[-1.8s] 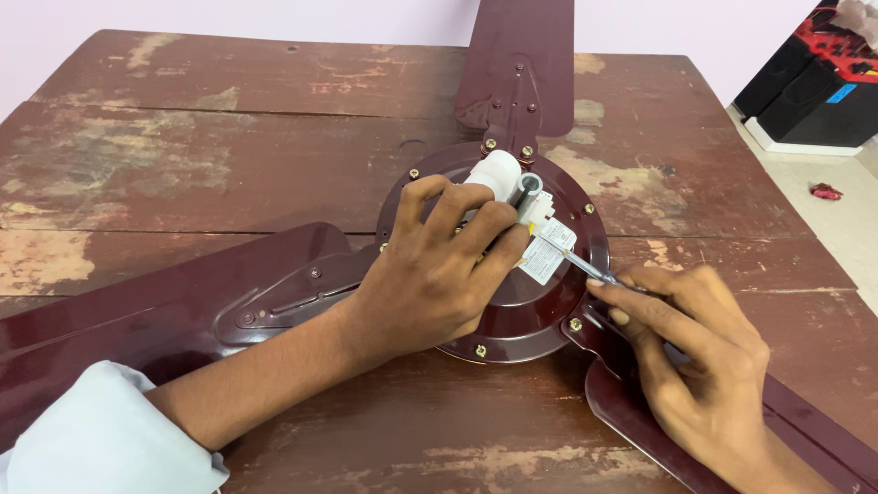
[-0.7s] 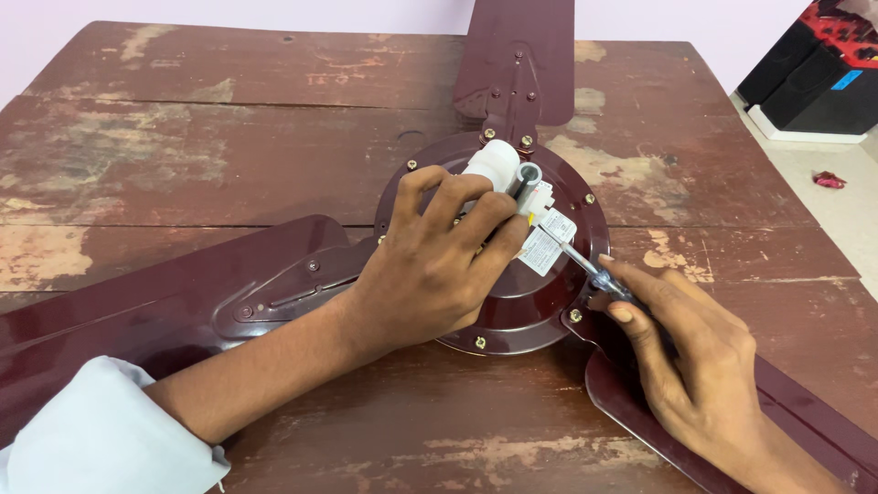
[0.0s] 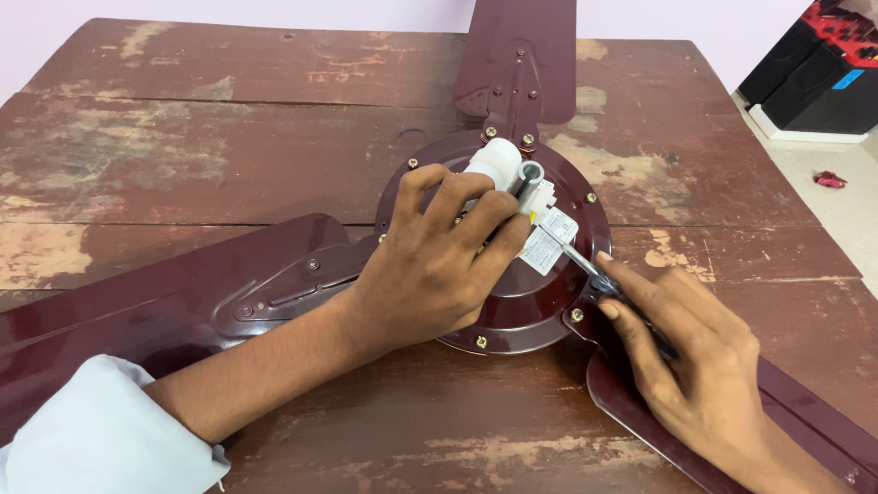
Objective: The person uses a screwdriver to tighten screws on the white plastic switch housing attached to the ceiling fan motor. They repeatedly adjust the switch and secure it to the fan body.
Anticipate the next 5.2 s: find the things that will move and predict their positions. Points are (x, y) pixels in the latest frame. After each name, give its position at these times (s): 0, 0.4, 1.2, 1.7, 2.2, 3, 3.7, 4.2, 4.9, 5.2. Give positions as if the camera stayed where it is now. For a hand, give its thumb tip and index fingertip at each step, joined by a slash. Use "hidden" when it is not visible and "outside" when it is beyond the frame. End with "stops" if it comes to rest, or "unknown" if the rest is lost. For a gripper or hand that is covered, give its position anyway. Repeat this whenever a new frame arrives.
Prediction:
screwdriver with clear and black handle: (608, 288) (607, 288) (614, 285) (613, 284) (607, 292) (610, 290) (630, 296) (627, 294) (627, 308) (635, 303)
white plastic switch housing with capacitor: (510, 177) (510, 178) (510, 177) (510, 177) (510, 177) (511, 176) (526, 230) (527, 230) (541, 205) (505, 185)
left hand: (507, 246)/(518, 218) (502, 246)/(519, 219) (503, 242)/(518, 220) (505, 241)/(518, 218) (504, 242)/(518, 220) (502, 245)/(514, 219) (491, 258)/(513, 226) (512, 255)/(518, 215) (480, 227)/(491, 211) (500, 264)/(533, 270)
right hand: (608, 307)/(607, 251) (616, 304)/(604, 260) (631, 310)/(618, 278) (631, 295)/(623, 250) (606, 322)/(609, 272) (632, 309)/(631, 285) (651, 304)/(652, 290) (646, 300)/(651, 288) (640, 316)/(649, 294) (652, 305)/(663, 290)

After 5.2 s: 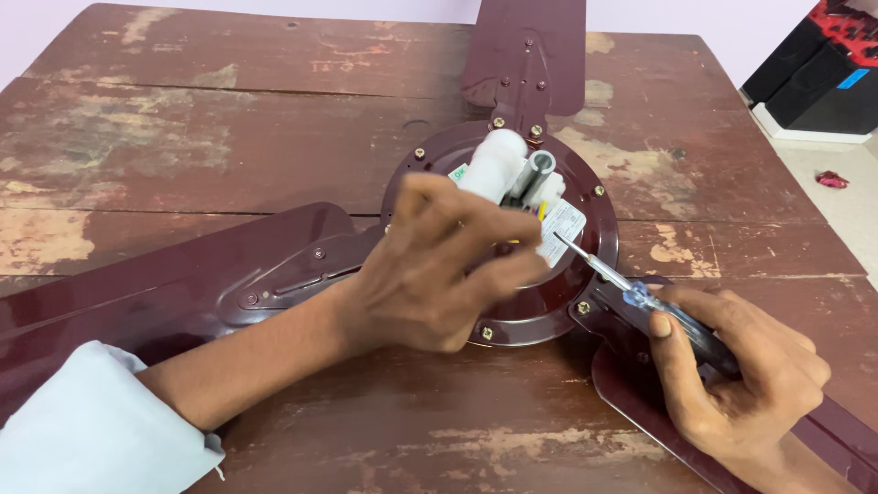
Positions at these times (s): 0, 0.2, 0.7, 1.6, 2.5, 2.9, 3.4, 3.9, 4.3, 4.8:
screwdriver with clear and black handle: (641, 296) (637, 291) (627, 292) (633, 289) (629, 305) (638, 294) (632, 290) (617, 280) stops
white plastic switch housing with capacitor: (512, 174) (511, 220) (541, 186) (514, 184) (539, 213) (528, 218) (550, 193) stops
left hand: (505, 255)/(539, 261) (501, 235)/(517, 207) (502, 227)/(515, 196) (535, 246)/(523, 202) (502, 198)/(500, 178) (488, 192)/(502, 169) (516, 216)/(507, 189) (530, 228)/(511, 184) (534, 233)/(508, 195) (533, 234)/(503, 202)
right hand: (658, 299)/(669, 283) (655, 301)/(668, 288) (641, 306)/(649, 287) (647, 301)/(662, 287) (646, 310)/(656, 289) (657, 304)/(666, 290) (643, 306)/(660, 287) (628, 305)/(645, 278) (620, 312)/(643, 278) (639, 300)/(645, 263)

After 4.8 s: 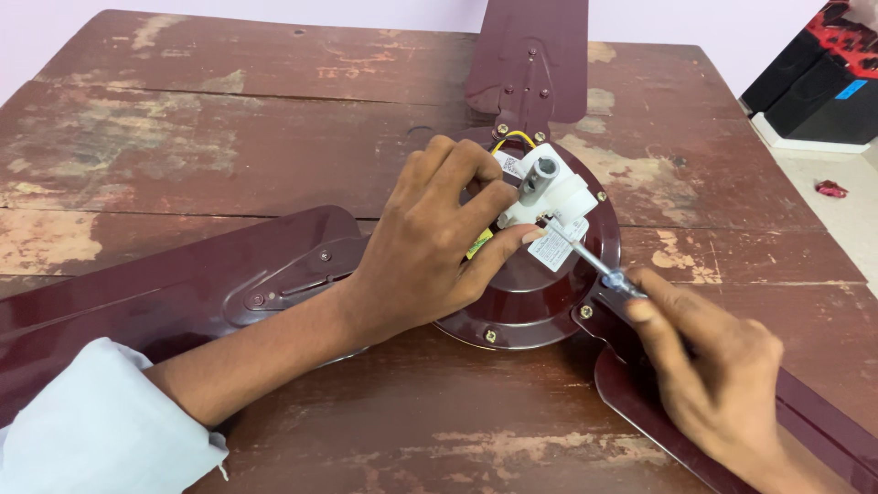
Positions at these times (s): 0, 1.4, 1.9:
right hand: (638, 305)/(644, 269) (629, 315)/(646, 292) (626, 324)/(639, 305)

